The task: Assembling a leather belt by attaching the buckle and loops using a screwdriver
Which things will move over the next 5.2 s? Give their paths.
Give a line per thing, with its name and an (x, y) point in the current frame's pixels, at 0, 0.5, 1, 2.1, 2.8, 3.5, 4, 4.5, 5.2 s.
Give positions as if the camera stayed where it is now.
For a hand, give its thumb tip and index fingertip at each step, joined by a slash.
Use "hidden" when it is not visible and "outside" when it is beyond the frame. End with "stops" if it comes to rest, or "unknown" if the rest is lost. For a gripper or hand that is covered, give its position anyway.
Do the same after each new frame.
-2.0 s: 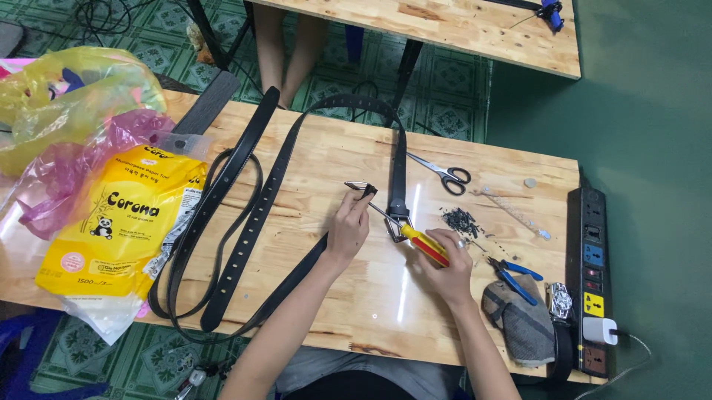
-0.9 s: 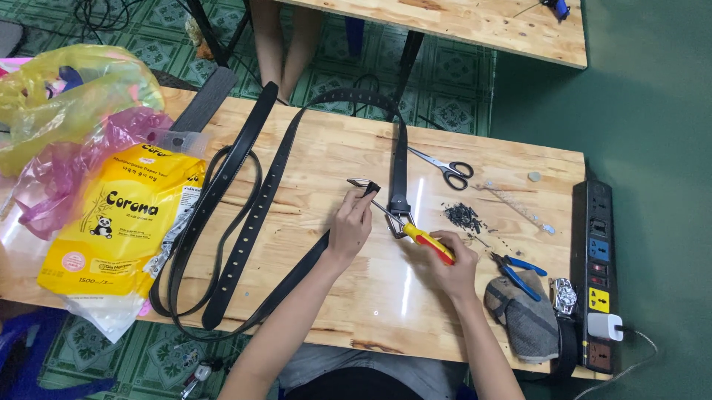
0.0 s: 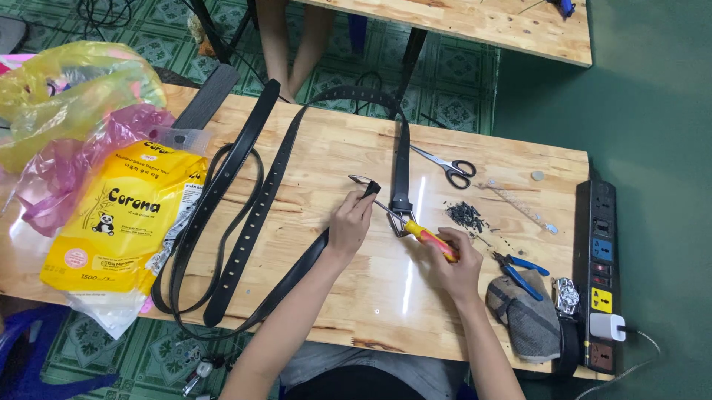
right hand: (429, 242)/(440, 230) (438, 238)/(446, 232) (444, 235)/(451, 236) (447, 242)/(468, 226) (450, 238)/(463, 224) (449, 241)/(471, 219) (449, 241)/(465, 223) (446, 244)/(469, 220) (444, 246)/(466, 221)

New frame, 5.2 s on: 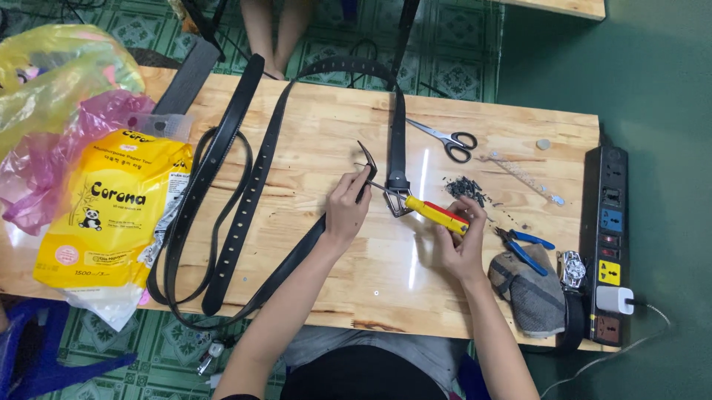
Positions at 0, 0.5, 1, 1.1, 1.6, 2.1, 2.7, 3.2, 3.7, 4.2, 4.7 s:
right hand: (441, 224)/(463, 197) (447, 217)/(459, 201) (436, 222)/(459, 196) (440, 222)/(462, 197) (445, 217)/(458, 199) (447, 216)/(457, 201) (431, 225)/(446, 211) (432, 223)/(443, 211) (424, 229)/(436, 214) (421, 229)/(435, 219) (417, 231)/(427, 216)

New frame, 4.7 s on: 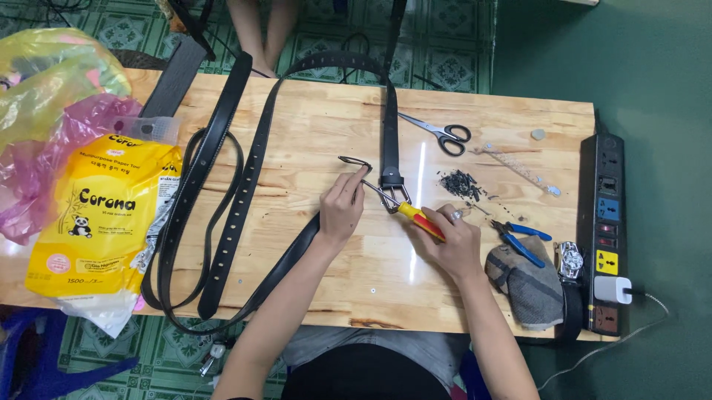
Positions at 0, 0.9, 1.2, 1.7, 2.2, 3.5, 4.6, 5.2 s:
yellow and red screwdriver: (414, 216) (418, 219) (418, 221) (482, 189) (497, 195) (500, 202) stops
glossy black leather belt with buckle: (269, 283) (270, 283) (269, 284) (268, 286) (266, 287) (276, 275) (325, 305) (280, 333)
left hand: (358, 181)/(367, 167) (361, 182)/(373, 169) (362, 182)/(372, 167) (373, 179)/(367, 167) (382, 192)/(387, 163) (403, 216)/(417, 190) (381, 272)/(386, 252) (361, 287)/(358, 260)
right hand: (412, 227)/(422, 212) (417, 229)/(424, 214) (416, 230)/(419, 212) (479, 200)/(491, 191) (491, 213)/(502, 194) (434, 212)/(442, 194) (455, 207)/(465, 201) (448, 209)/(461, 203)

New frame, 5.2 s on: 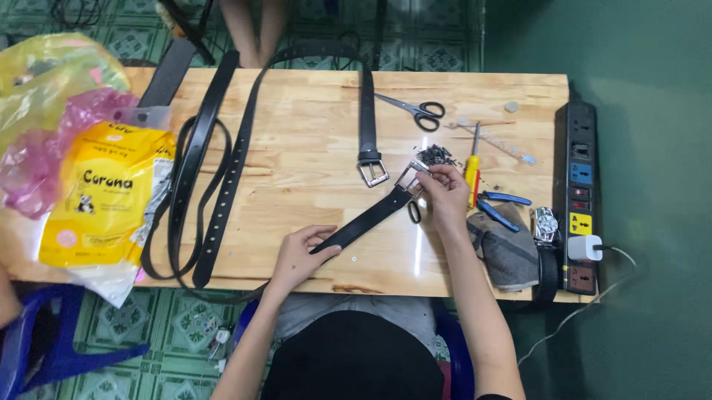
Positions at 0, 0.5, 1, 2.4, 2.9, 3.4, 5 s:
glossy black leather belt with buckle: (261, 292) (259, 306) (258, 313) (257, 310) (318, 261) (240, 257) (250, 189)
left hand: (338, 251)/(335, 227) (330, 255)/(326, 242) (331, 264)/(328, 247) (330, 261)/(327, 252) (315, 274)/(319, 246) (243, 250)/(205, 272) unknown
right hand: (417, 174)/(430, 169) (416, 179)/(420, 173) (416, 181)/(417, 172) (411, 182)/(414, 171) (442, 167)/(445, 160) (475, 164)/(481, 150) (591, 141)/(605, 134)

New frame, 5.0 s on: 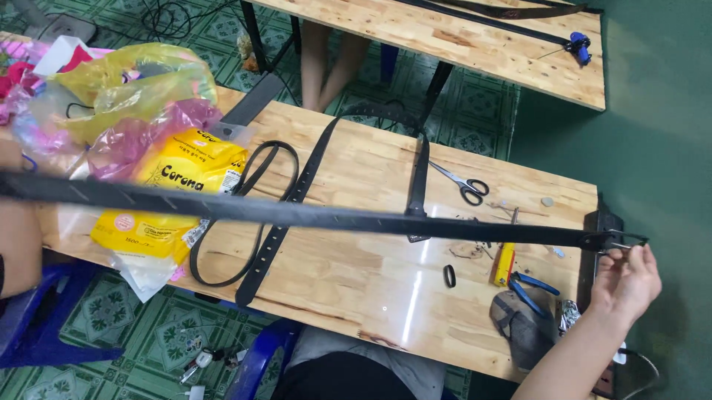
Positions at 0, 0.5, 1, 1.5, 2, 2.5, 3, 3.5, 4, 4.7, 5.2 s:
glossy black leather belt with buckle: (300, 216) (320, 347) (373, 392) (363, 387) (350, 365) (352, 373) (371, 378) (372, 380) (368, 373) (367, 382) (366, 382)
right hand: (632, 249)/(643, 246) (678, 290)/(696, 291) (575, 309)/(589, 296) (472, 228)/(469, 234) (440, 238)/(438, 234) (438, 236)/(438, 233) (451, 229)/(450, 224) (455, 225)/(451, 222) (448, 227)/(445, 221) (435, 239)/(443, 223) (444, 232)/(451, 220)

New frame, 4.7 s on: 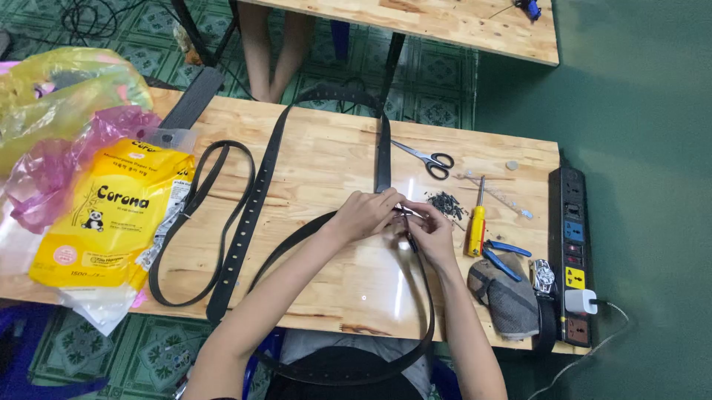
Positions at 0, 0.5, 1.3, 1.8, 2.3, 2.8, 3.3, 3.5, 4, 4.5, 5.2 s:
glossy black leather belt with buckle: (350, 380) (350, 379) (354, 377) (347, 377) (334, 364) (332, 366) (336, 366) (332, 364) (329, 363) stops
left hand: (395, 212)/(400, 200) (383, 216)/(387, 206) (397, 228)/(402, 223) (385, 219)/(385, 218) (359, 199)/(354, 183) (364, 220)/(353, 194) (359, 242)/(347, 210) (349, 243)/(345, 219) (332, 257)/(327, 229) (330, 261)/(331, 242) (333, 254)/(334, 233)
right hand: (403, 222)/(409, 205) (411, 214)/(417, 201) (397, 223)/(415, 216) (402, 224)/(404, 215) (374, 227)/(384, 192) (361, 229)/(369, 211) (361, 244)/(360, 226) (359, 253)/(352, 242) (361, 266)/(349, 262) (359, 271)/(350, 269) (355, 266)/(346, 265)

